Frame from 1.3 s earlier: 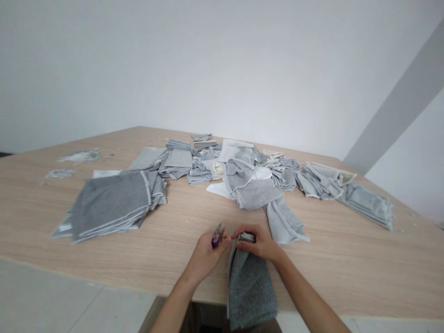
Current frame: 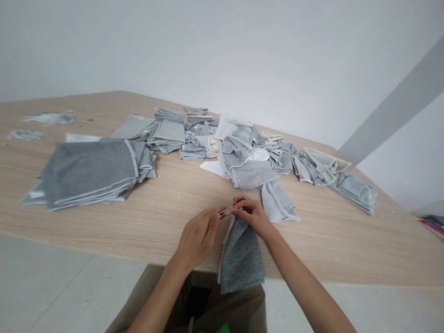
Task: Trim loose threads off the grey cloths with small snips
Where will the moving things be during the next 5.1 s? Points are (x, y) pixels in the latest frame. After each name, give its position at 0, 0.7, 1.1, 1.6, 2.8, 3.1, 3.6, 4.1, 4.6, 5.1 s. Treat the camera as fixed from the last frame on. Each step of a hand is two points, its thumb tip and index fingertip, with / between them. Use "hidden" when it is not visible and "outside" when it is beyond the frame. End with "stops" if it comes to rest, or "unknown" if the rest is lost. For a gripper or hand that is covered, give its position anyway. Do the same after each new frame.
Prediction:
purple-handled thread snips: (221, 214) (221, 220) (221, 223) (223, 222) (187, 250) (169, 250) (168, 253) (169, 252) stops
left hand: (218, 217)/(227, 208) (226, 223)/(226, 213) (229, 223)/(228, 214) (229, 225)/(229, 215) (190, 253)/(194, 239) (170, 254)/(175, 242) (166, 255)/(175, 247) (167, 255)/(176, 246) (169, 254)/(175, 245) (172, 255)/(174, 244)
right hand: (232, 212)/(233, 214) (233, 212)/(233, 213) (233, 212)/(234, 213) (234, 212)/(234, 213) (243, 204)/(243, 205) (216, 204)/(216, 204) (173, 185)/(169, 189) (179, 191)/(171, 195) (212, 215)/(211, 199) (233, 227)/(228, 217)

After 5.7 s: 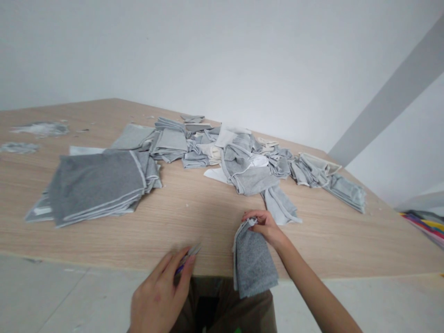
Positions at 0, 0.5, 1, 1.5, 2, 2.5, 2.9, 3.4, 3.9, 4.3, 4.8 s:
purple-handled thread snips: (188, 257) (188, 258) (225, 252) (229, 249) (230, 250) (230, 250) (227, 256) (234, 259) stops
left hand: (192, 264)/(190, 250) (192, 265)/(192, 251) (241, 251)/(236, 245) (242, 246)/(241, 247) (244, 247)/(243, 254) (244, 249)/(242, 253) (237, 253)/(237, 242) (235, 265)/(235, 250) (239, 262)/(238, 252) stops
right hand: (249, 231)/(244, 220) (253, 228)/(250, 219) (258, 224)/(258, 215) (264, 228)/(257, 219) (246, 247)/(238, 240) (246, 249)/(243, 246) (248, 249)/(247, 246) (247, 249)/(247, 247) (248, 251)/(249, 245) (248, 252)/(249, 243) (248, 251)/(250, 242)

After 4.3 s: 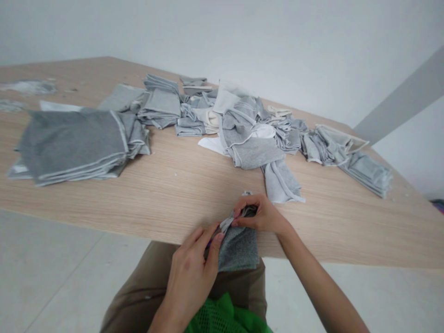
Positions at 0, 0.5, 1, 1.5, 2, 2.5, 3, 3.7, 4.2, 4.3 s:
purple-handled thread snips: (218, 232) (218, 233) (217, 232) (199, 224) (161, 184) (159, 177) (186, 212) (214, 232) stops
left hand: (221, 237)/(223, 226) (221, 238)/(224, 226) (220, 234)/(225, 227) (203, 226)/(207, 218) (164, 189)/(166, 184) (164, 181)/(160, 174) (190, 218)/(193, 201) (219, 238)/(220, 221) (212, 242)/(218, 221) (210, 242)/(218, 221)

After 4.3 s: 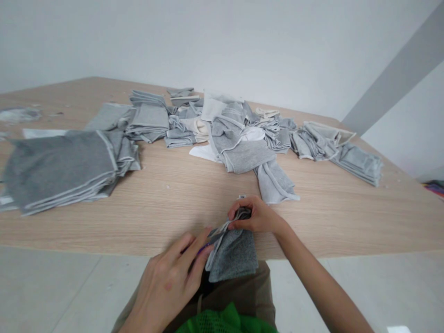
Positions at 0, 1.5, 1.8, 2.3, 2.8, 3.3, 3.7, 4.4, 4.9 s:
purple-handled thread snips: (212, 240) (213, 238) (212, 237) (212, 236) (212, 238) (211, 237) (208, 238) (194, 237) (142, 196)
left hand: (207, 252)/(212, 230) (207, 248)/(214, 228) (208, 247)/(214, 228) (210, 247)/(216, 227) (209, 248)/(215, 229) (210, 245)/(217, 230) (211, 243)/(217, 228) (201, 238)/(205, 226) (151, 198)/(151, 187)

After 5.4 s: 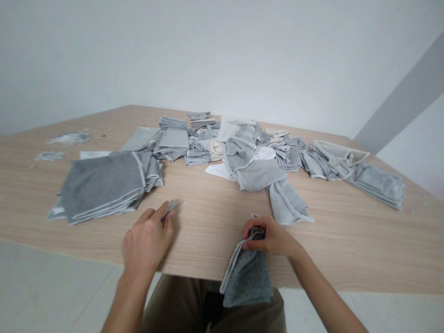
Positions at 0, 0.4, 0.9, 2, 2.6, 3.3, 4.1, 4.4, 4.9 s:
purple-handled thread snips: (169, 209) (201, 247) (221, 262) (227, 262) (227, 264) (221, 267) (171, 204) (166, 207) (166, 229)
left hand: (173, 214)/(168, 203) (207, 250)/(207, 231) (227, 264)/(230, 250) (230, 268)/(234, 254) (230, 267)/(234, 254) (227, 264)/(230, 253) (177, 205)/(175, 197) (174, 211)/(171, 199) (173, 229)/(168, 216)

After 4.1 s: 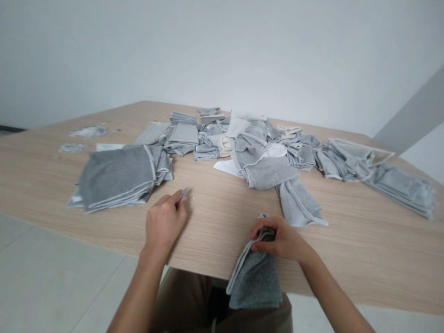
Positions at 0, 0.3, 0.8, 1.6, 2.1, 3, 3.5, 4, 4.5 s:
purple-handled thread snips: (180, 198) (175, 201) (175, 223) (200, 245) (216, 269) (226, 268) stops
folded grey cloth with white edging: (255, 273) (255, 273) (256, 272) (249, 278) (246, 279) (248, 274) stops
left hand: (186, 199)/(184, 191) (183, 205)/(180, 193) (182, 223)/(176, 210) (206, 248)/(212, 231) (225, 274)/(230, 251) (231, 272)/(234, 249) (232, 271)/(236, 248) stops
right hand: (251, 251)/(253, 242) (250, 250)/(252, 242) (250, 250)/(248, 243) (245, 255)/(239, 256) (247, 251)/(242, 249) (247, 250)/(245, 248) stops

